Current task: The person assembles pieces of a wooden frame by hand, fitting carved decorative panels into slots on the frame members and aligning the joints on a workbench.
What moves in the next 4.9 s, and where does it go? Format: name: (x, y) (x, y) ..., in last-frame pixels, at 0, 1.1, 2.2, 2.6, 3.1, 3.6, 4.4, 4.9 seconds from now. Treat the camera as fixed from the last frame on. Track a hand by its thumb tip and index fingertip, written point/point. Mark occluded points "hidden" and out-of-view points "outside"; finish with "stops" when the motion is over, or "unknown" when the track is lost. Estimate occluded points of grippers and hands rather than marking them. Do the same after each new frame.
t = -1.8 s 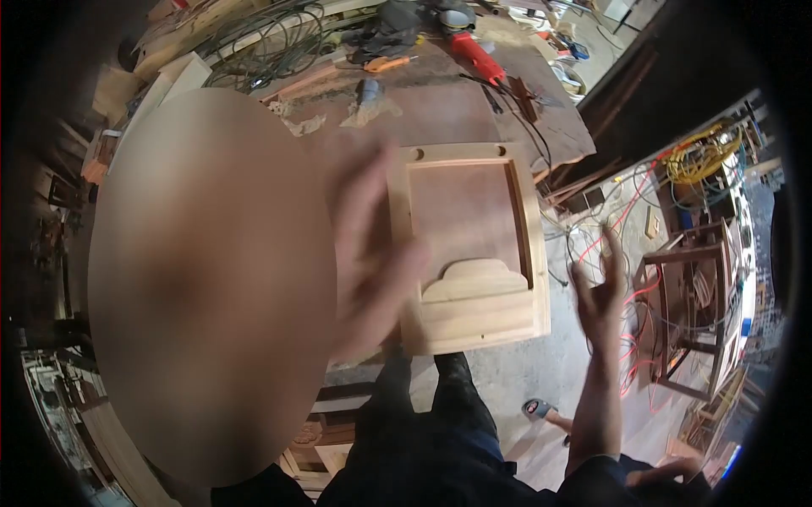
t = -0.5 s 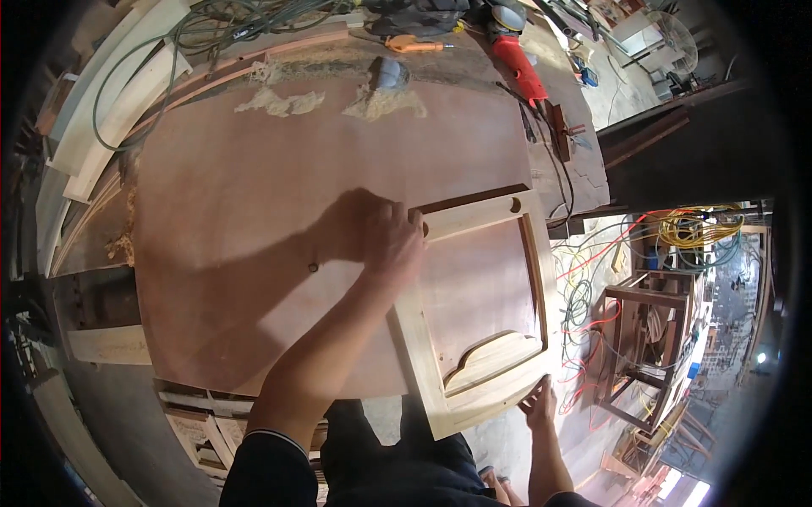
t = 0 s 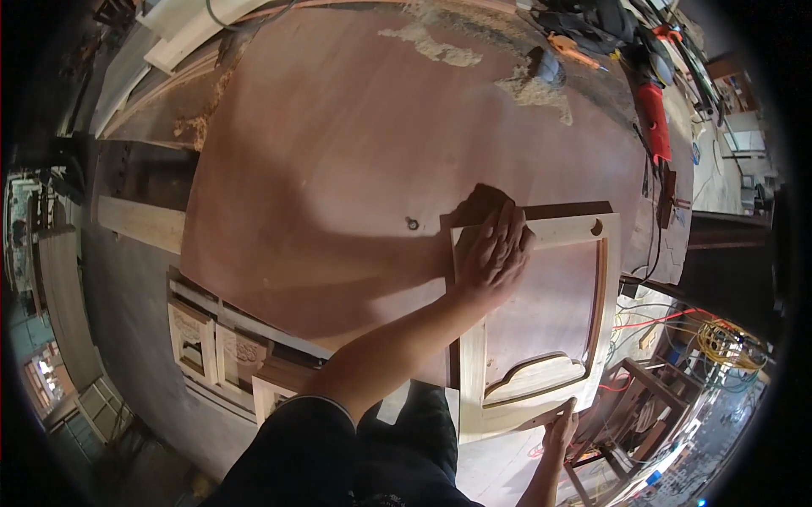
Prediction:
wooden door frame with carved panel: (535, 323) (533, 316) (472, 305) (462, 327) (461, 343) (451, 340) (443, 324) (400, 316)
right hand: (577, 400)/(565, 398) (583, 385)/(604, 382) (578, 354)/(612, 335) (573, 355)/(610, 330) (569, 361)/(603, 334) (565, 370)/(598, 343) (556, 328)/(592, 307) (522, 288)/(552, 254)

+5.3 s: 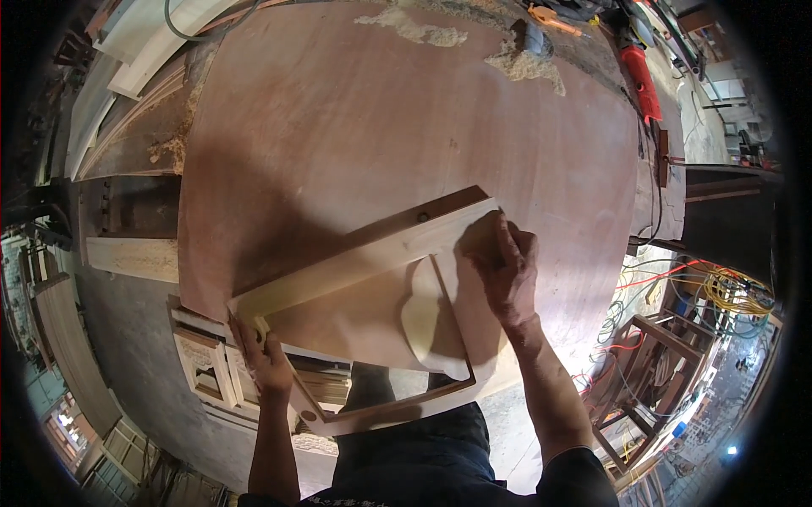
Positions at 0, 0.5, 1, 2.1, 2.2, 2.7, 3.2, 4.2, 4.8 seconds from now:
wooden door frame with carved panel: (378, 323) (362, 339) (356, 338) (346, 311) (339, 309) (305, 323) (324, 333) (454, 348) (444, 327)
left hand: (268, 335)/(240, 315) (261, 376)/(233, 363) (255, 370)/(227, 356) (444, 357)/(443, 319) (445, 363)/(440, 315) (417, 327)/(400, 281) (356, 224)/(300, 207) (426, 322)/(386, 259) (385, 272)/(316, 232)
right hand: (476, 258)/(502, 213) (418, 277)/(431, 238) (418, 279)/(434, 239) (313, 205)/(315, 175) (301, 202)/(302, 171) (264, 263)/(263, 232) (387, 373)/(388, 334) (540, 350)/(537, 333) (542, 346)/(553, 315)

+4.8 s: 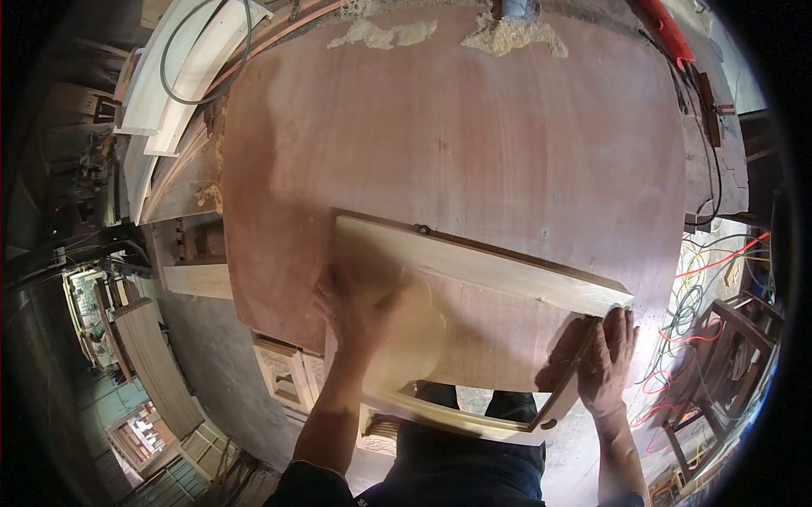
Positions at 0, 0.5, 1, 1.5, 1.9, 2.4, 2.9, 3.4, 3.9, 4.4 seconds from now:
wooden door frame with carved panel: (467, 340) (407, 328) (376, 339) (367, 378) (501, 506) (592, 336) (590, 290) (588, 288) (581, 286) (557, 277)
left hand: (407, 285)/(336, 254) (327, 282)/(275, 266) (297, 331)/(256, 325) (263, 372)/(231, 361) (193, 419)/(251, 419) (526, 328)/(530, 252) (596, 253)/(561, 174) (594, 245)/(557, 164) (583, 243)/(541, 163) (542, 254)/(485, 186)
right hand: (588, 357)/(597, 322) (520, 315)/(525, 273) (446, 306)/(434, 262) (451, 328)/(467, 267) unknown

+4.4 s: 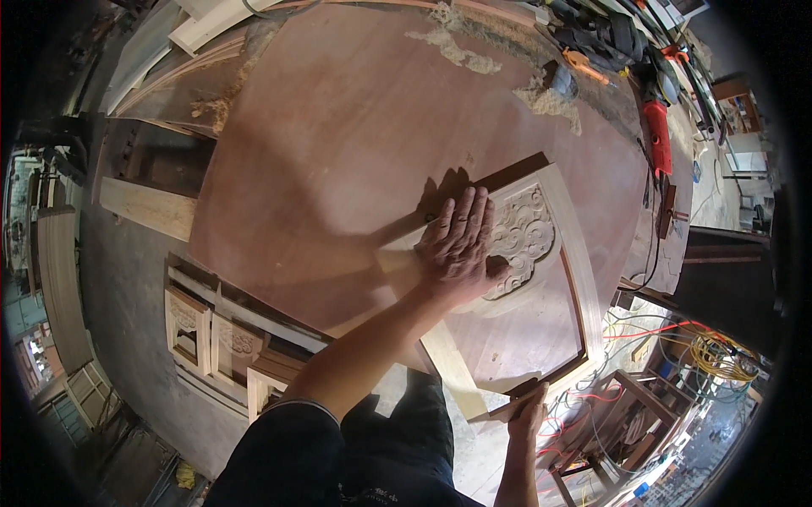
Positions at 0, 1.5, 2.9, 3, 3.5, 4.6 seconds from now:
wooden door frame with carved panel: (507, 294) (473, 328) (467, 323) (456, 319) (410, 312) (352, 331)
left hand: (511, 268)/(487, 201) (434, 353)/(389, 308) (424, 303)/(378, 233) (414, 298)/(362, 226) (343, 294)/(282, 242) (282, 358)/(227, 333)
right hand: (547, 384)/(527, 382) (554, 386)/(573, 378) (554, 348)/(581, 331) (550, 341)/(576, 320) (508, 310)/(541, 280) (417, 316)/(447, 273)

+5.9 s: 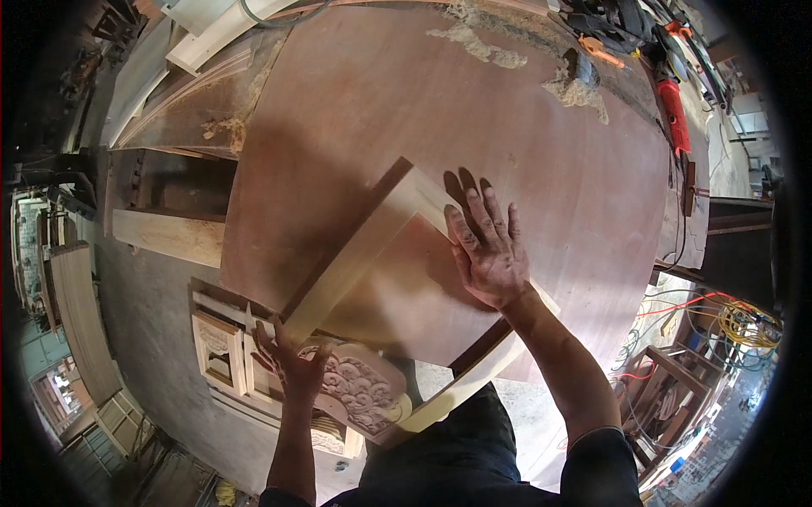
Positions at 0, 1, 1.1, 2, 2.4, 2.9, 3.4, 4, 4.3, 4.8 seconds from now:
wooden door frame with carved panel: (400, 317) (337, 290) (333, 284) (452, 330) (487, 347) (486, 345) (480, 338) (455, 320) (431, 310) (396, 318)
left hand: (330, 346)/(273, 320) (263, 284)/(243, 266) (260, 286)/(239, 269) (415, 373)/(400, 345) (470, 291)/(468, 254) (474, 279)/(479, 243) (440, 263)/(431, 226) (390, 251)/(367, 218) (344, 255)/(328, 225) (291, 301)/(261, 276)
right hand: (458, 241)/(451, 207) (333, 195)/(328, 165) (325, 192)/(318, 163) (524, 339)/(545, 294) (562, 351)/(574, 319) (568, 340)/(576, 312) (576, 350)/(590, 322) (559, 323)/(572, 289) (535, 307)/(548, 271) (477, 304)/(480, 262)

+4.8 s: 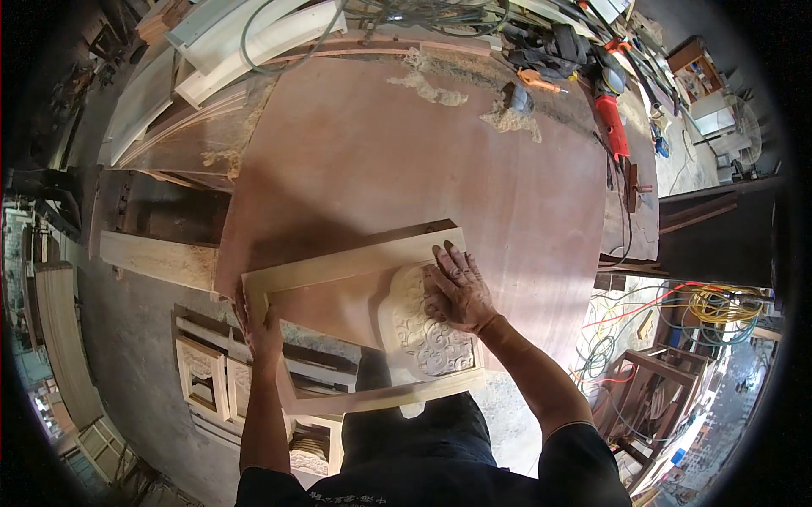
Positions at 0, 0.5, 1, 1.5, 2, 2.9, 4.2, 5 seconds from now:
wooden door frame with carved panel: (365, 330) (354, 343) (365, 368) (309, 370) (277, 379) (203, 378) stops
wooden door frame with carved panel: (240, 393) (240, 393) (240, 393) (240, 393) (240, 393) (240, 393) (252, 405) (215, 451)
left hand: (271, 308)/(247, 283) (287, 378)/(280, 378) (320, 439)/(318, 444) (342, 443)/(350, 440) (297, 453)/(307, 449) (285, 421)/(295, 441) (278, 420)/(292, 440) (226, 443)/(223, 437)
right hand: (431, 301)/(430, 264) (398, 294)/(387, 273) (382, 291)/(385, 288) (237, 352)/(242, 335) (257, 376)/(259, 363) (215, 344)/(215, 337) (280, 403)/(274, 401) (234, 436)/(220, 429)

